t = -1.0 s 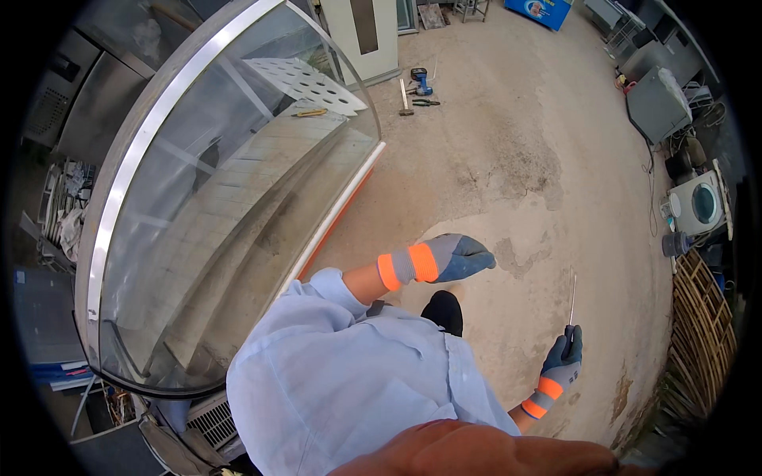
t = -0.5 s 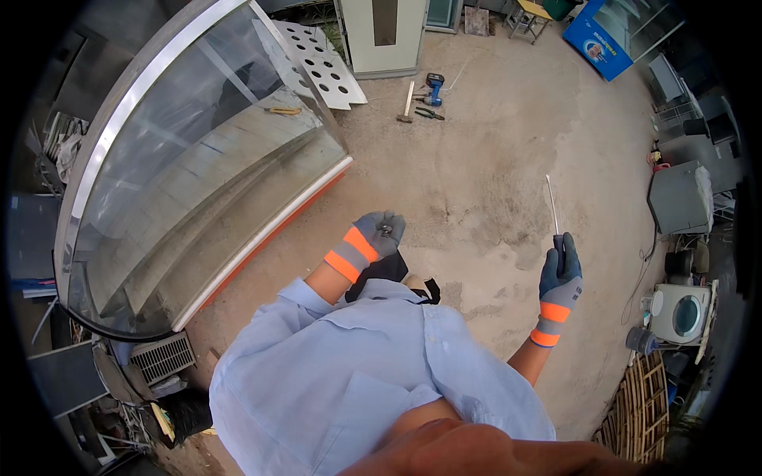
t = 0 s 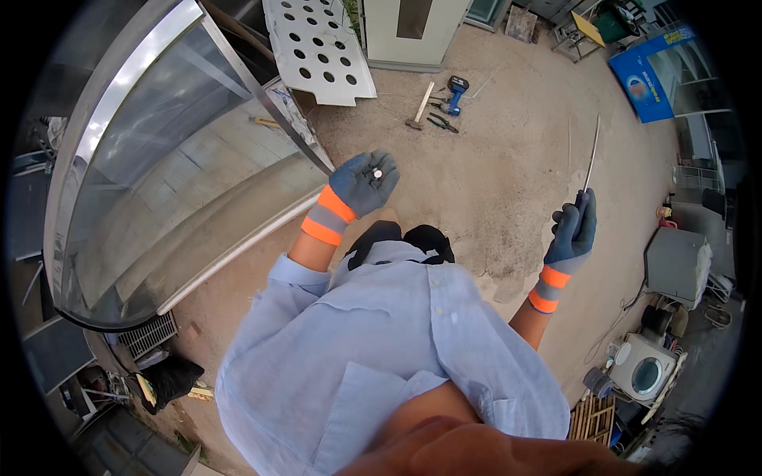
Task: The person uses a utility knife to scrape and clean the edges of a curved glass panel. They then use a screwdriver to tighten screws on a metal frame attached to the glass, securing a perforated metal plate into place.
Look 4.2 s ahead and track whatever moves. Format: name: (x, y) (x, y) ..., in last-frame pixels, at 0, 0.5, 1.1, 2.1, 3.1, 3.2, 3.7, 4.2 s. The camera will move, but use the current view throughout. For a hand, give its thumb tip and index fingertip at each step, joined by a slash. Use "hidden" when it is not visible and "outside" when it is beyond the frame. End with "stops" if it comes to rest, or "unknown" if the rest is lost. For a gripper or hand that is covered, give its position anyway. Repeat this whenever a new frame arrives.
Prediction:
dark-handled long screwdriver: (585, 192) outside outside outside (186, 5) (188, 7) outside (143, 22)
left hand: (366, 157)/(383, 153) (266, 34)/(287, 23) (211, 16)/(214, 24) outside/(196, 2) outside outside/(205, 1) outside (283, 22)/(299, 25)
right hand: (570, 210)/(584, 193) outside outside outside/(190, 2) (188, 1)/(185, 11) (188, 5)/(187, 14) outside (158, 12)/(144, 14)

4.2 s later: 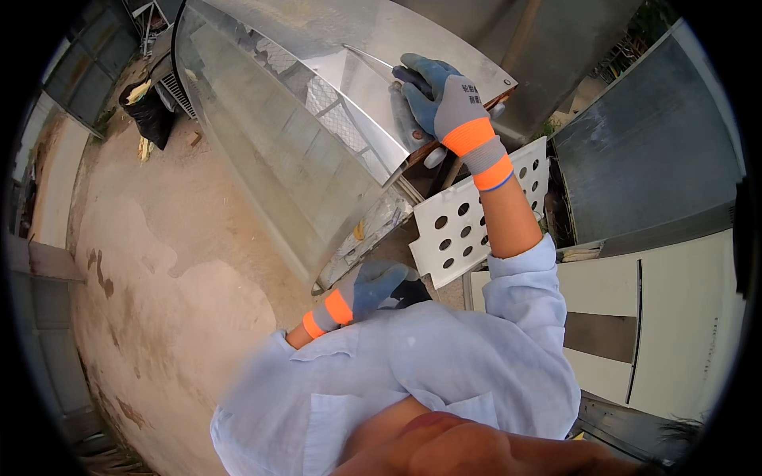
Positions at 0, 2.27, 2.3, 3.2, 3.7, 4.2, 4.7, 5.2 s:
blue cordless impact driver: (451, 361) (451, 361) (451, 361) (451, 361) (451, 361) (451, 361) (452, 364) (474, 376)
left hand: (402, 270)/(412, 278) (375, 290)/(381, 293) (371, 290)/(376, 293) (364, 308)/(369, 313) (399, 359)/(395, 364) (447, 340)/(448, 337) (464, 332)/(467, 328) (441, 348)/(436, 357)
right hand: (411, 86)/(412, 61) (510, 340)/(514, 329) (505, 342)/(508, 332) (442, 404)/(445, 396) (419, 388)/(418, 389) (438, 366)/(440, 372) (443, 361)/(445, 363) (456, 381)/(459, 381)

